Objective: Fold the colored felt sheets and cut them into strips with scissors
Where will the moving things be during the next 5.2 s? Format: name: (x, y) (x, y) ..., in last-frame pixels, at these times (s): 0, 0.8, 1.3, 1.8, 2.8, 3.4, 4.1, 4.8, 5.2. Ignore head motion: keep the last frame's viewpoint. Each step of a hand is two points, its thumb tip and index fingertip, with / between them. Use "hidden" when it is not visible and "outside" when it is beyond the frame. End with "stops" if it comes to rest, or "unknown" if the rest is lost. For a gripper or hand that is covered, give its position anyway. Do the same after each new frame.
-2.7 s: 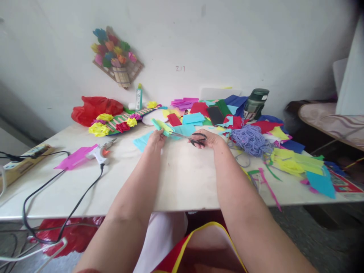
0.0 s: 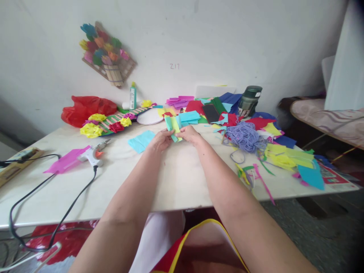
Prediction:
stack of yellow and blue sheets: (173, 128) (173, 130) (172, 129) (168, 131) stops
left hand: (175, 131)/(177, 126) (171, 127)/(172, 126) (173, 125)/(172, 125) (167, 126)/(167, 124) stops
right hand: (173, 135)/(181, 136) (173, 137)/(182, 136) (173, 137)/(181, 137) (190, 129)/(191, 130) (183, 130)/(182, 127) (183, 132)/(185, 138) (182, 133)/(186, 139) (175, 133)/(181, 137) (174, 132)/(181, 137)

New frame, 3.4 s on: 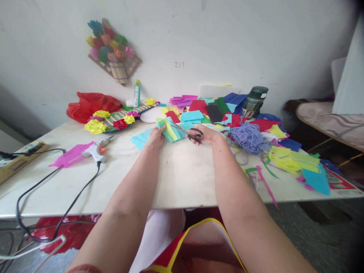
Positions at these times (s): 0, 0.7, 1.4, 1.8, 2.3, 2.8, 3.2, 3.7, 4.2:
black-handled scissors: (191, 134) (191, 135) (185, 134) stops
right hand: (186, 131)/(187, 137) (185, 132)/(188, 138) (178, 131)/(183, 136) stops

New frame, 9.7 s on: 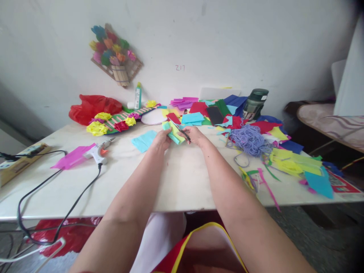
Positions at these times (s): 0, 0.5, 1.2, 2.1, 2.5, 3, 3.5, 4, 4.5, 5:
black-handled scissors: (183, 133) (184, 134) (185, 134) (185, 134) (189, 133) (190, 134) (190, 141) stops
left hand: (172, 128)/(174, 125) (174, 129)/(175, 126) (174, 129)/(175, 126) (175, 129)/(176, 126) (174, 129)/(175, 126) (174, 129)/(175, 127) (177, 128)/(176, 126) (180, 132)/(177, 129) (180, 134)/(176, 127) (178, 127)/(176, 127)
right hand: (175, 134)/(182, 135) (177, 132)/(183, 135) (177, 132)/(185, 135) (178, 133)/(184, 135) (181, 129)/(185, 131) (189, 137)/(193, 136) (183, 125)/(183, 132) (183, 129)/(183, 133) (184, 127)/(184, 130) (186, 125)/(186, 127)

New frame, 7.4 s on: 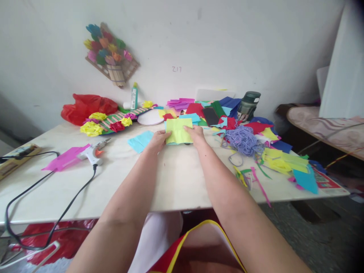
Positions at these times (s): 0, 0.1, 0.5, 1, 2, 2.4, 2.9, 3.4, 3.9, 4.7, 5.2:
left hand: (175, 131)/(174, 132) (174, 131)/(174, 131) (171, 129)/(171, 130) (168, 127)/(168, 130) (165, 127)/(167, 129) (165, 128)/(167, 130) (169, 131)/(169, 132) (168, 129)/(167, 132) (166, 127)/(168, 130) (171, 131)/(170, 127) (148, 124)/(147, 126)

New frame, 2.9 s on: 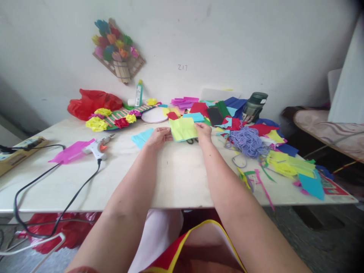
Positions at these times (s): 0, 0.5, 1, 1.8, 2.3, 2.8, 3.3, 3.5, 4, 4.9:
stack of yellow and blue sheets: (183, 129) (182, 130) (180, 130) (179, 133) (182, 125) (183, 128) (184, 125) (181, 127) (181, 122) (183, 122)
light blue sheet: hidden hidden hidden hidden (157, 125) (145, 136) stops
left hand: (173, 129)/(173, 131) (171, 127)/(171, 130) (170, 125)/(172, 129) (174, 129)/(174, 125) (152, 122)/(150, 124) (139, 128)/(128, 125) (167, 118)/(167, 122) (175, 124)/(169, 121) (164, 132)/(163, 127) (165, 128)/(164, 128)
right hand: (194, 124)/(194, 124) (193, 126)/(193, 124) (192, 129)/(191, 123) (188, 127)/(189, 128) (194, 124)/(194, 124) (194, 124)/(195, 124) (195, 124)/(196, 121) (190, 126)/(191, 121) stops

